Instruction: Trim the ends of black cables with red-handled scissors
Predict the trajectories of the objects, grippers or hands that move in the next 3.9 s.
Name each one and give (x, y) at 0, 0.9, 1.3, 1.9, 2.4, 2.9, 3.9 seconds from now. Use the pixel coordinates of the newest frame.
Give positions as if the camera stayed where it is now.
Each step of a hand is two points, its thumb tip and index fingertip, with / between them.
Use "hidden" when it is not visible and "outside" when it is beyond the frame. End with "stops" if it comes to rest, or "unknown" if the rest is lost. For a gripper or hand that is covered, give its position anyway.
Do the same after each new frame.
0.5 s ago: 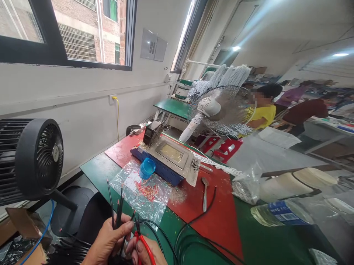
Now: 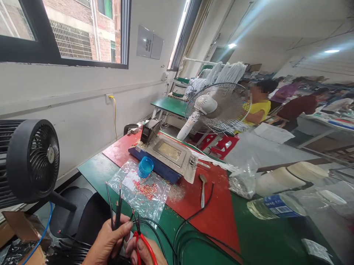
red-handled scissors: hidden (143, 241) (141, 242) (141, 243) (148, 239) (150, 232) (150, 237)
bunch of black cables: (117, 221) (119, 224) (119, 224) (121, 223) (122, 226) (126, 229) (127, 231)
left hand: (132, 219)/(127, 223) (135, 224)/(131, 228) (135, 226)/(130, 227) (138, 227)/(131, 229) (138, 226)/(133, 233) (142, 233)/(139, 242) (142, 233)/(140, 240)

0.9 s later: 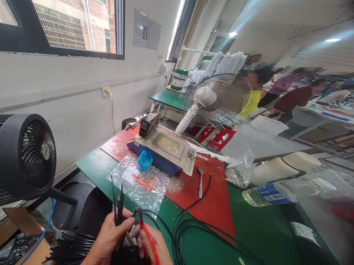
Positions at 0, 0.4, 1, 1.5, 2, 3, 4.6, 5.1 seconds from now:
red-handled scissors: (144, 232) (142, 233) (141, 234) (149, 229) (150, 223) (150, 227) hidden hidden
bunch of black cables: (119, 216) (119, 217) (121, 216) (122, 219) (126, 221) (127, 223) (123, 223) (124, 223)
left hand: (135, 217)/(131, 220) (135, 218)/(130, 219) (138, 219)/(131, 221) (138, 218)/(134, 224) (142, 224)/(140, 232) (142, 225)/(141, 230) (137, 220)/(138, 216) (138, 221)/(139, 217)
right hand: (140, 229)/(132, 240) (138, 227)/(131, 247) (134, 230)/(134, 251) (140, 223)/(137, 237) (144, 212)/(141, 228) (144, 217)/(139, 231) unknown

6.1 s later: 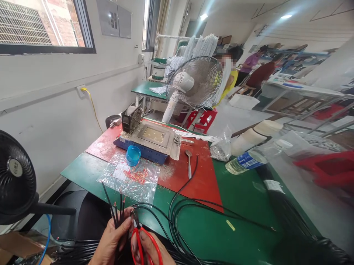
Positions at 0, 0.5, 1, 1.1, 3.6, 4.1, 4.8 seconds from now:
red-handled scissors: (141, 236) (143, 236) (140, 238) (143, 235) hidden hidden (144, 225)
bunch of black cables: (118, 222) (119, 224) (119, 225) (120, 225) hidden hidden (106, 216)
right hand: (141, 231)/(132, 251) (144, 231)/(137, 248) (139, 233)/(135, 250) (139, 234)/(136, 245) unknown

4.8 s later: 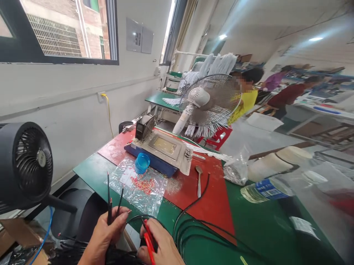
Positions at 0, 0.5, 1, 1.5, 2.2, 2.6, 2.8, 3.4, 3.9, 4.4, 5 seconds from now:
red-handled scissors: (148, 237) (145, 228) (150, 220) (148, 217) (145, 224) (144, 224) (145, 224) (145, 228) (146, 228) (146, 228) (129, 242)
bunch of black cables: (112, 219) (120, 212) (120, 210) (121, 220) (121, 223) (121, 223) (121, 225) (121, 224) (121, 227) (121, 227) (116, 228)
left hand: (126, 211)/(128, 212) (135, 205)/(133, 206) (135, 203)/(134, 204) (137, 214)/(136, 216) (135, 217)/(134, 231) (135, 220)/(133, 234) (135, 221)/(133, 233) (134, 217)/(134, 229) (135, 222)/(132, 234) (134, 224)/(134, 235) (126, 215)/(130, 215)
right hand: (139, 246)/(144, 239) (137, 227)/(149, 235) (138, 216)/(151, 229) (138, 209)/(141, 224) (139, 212)/(137, 229) (138, 212)/(136, 229) (138, 214)/(136, 230) (135, 220)/(134, 234) (136, 218)/(139, 240) (139, 219)/(137, 235) (131, 240)/(124, 231)

